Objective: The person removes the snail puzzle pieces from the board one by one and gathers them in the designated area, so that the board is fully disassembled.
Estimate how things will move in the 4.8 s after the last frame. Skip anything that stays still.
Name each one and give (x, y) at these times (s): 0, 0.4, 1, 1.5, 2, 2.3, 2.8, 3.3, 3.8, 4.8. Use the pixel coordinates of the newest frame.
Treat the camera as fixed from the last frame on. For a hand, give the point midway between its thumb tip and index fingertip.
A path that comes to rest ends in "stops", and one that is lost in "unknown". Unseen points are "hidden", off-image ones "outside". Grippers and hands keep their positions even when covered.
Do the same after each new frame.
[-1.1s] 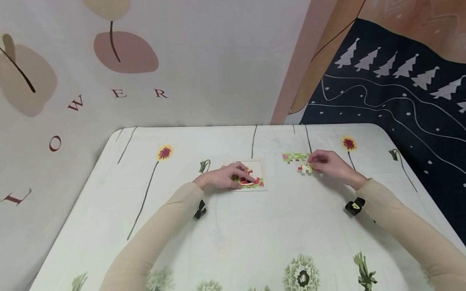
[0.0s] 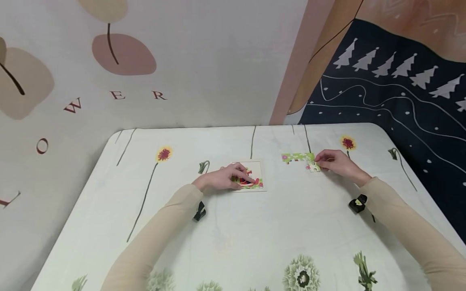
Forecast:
left hand: (241, 186) (241, 186) (241, 186) (242, 186) (235, 183) (232, 184) stops
right hand: (310, 162) (310, 163) (309, 164) (309, 164) (296, 165) (281, 167) (264, 170) (249, 171) (242, 171) (242, 171)

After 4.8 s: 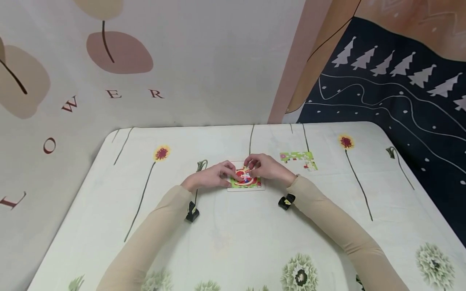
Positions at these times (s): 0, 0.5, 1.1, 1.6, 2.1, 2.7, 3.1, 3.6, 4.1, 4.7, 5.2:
red and yellow patterned puzzle piece: (246, 173) (246, 172) (247, 172) (257, 172) (267, 170) (279, 170) (287, 169) (298, 167) stops
right hand: (241, 171) (239, 168) (242, 167) (253, 165) (263, 166) (275, 166) (283, 165) (293, 163) (296, 162) stops

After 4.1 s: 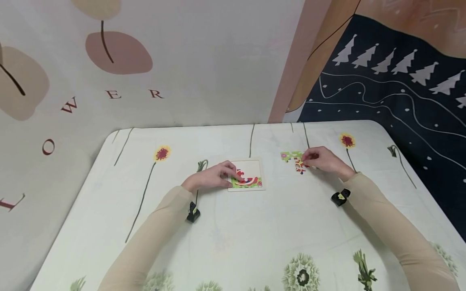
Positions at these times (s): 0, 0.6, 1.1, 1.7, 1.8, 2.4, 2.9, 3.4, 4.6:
right hand: (297, 162) (297, 165) (298, 164) (296, 163) (293, 163) (267, 168) (249, 170) (236, 171) (234, 170)

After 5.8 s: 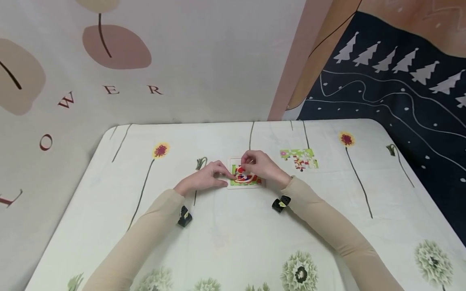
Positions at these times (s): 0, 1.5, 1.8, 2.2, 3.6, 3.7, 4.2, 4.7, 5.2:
green puzzle edge piece with red snail head: (237, 170) (272, 162) (278, 162) (287, 163) stops
left hand: (224, 183) (224, 182) (224, 182) (224, 182) (225, 182) (225, 182) (233, 178) (240, 178) (239, 178)
right hand: (236, 166) (269, 159) (275, 158) (282, 159) (284, 159) (283, 158) (273, 164) (260, 170) (252, 173)

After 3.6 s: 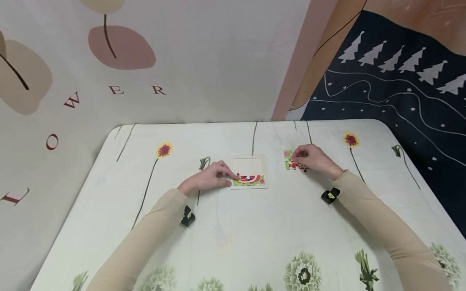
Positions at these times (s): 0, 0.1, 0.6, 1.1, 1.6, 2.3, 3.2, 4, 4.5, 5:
green and red puzzle corner piece: (260, 180) (260, 180) (260, 180) (260, 180) (260, 180) (260, 179) (263, 177) (280, 175) (291, 178) (303, 178)
left hand: (228, 182) (228, 182) (236, 178) (243, 178) stops
right hand: (287, 159) (287, 158) (277, 164) (263, 170) (255, 173) (254, 172) (259, 170) (276, 168) (285, 171) (297, 172)

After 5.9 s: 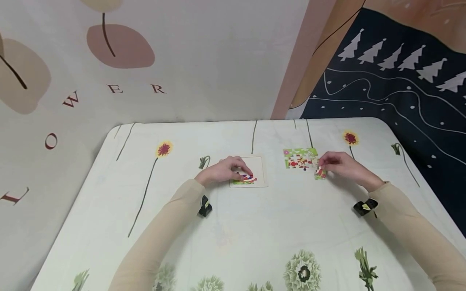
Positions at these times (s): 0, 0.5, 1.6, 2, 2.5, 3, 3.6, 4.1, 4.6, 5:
left hand: (241, 177) (242, 177) (241, 177) (236, 176) (232, 177) stops
right hand: (313, 167) (312, 166) (307, 164) (292, 166) (270, 167) (253, 171) (248, 175) stops

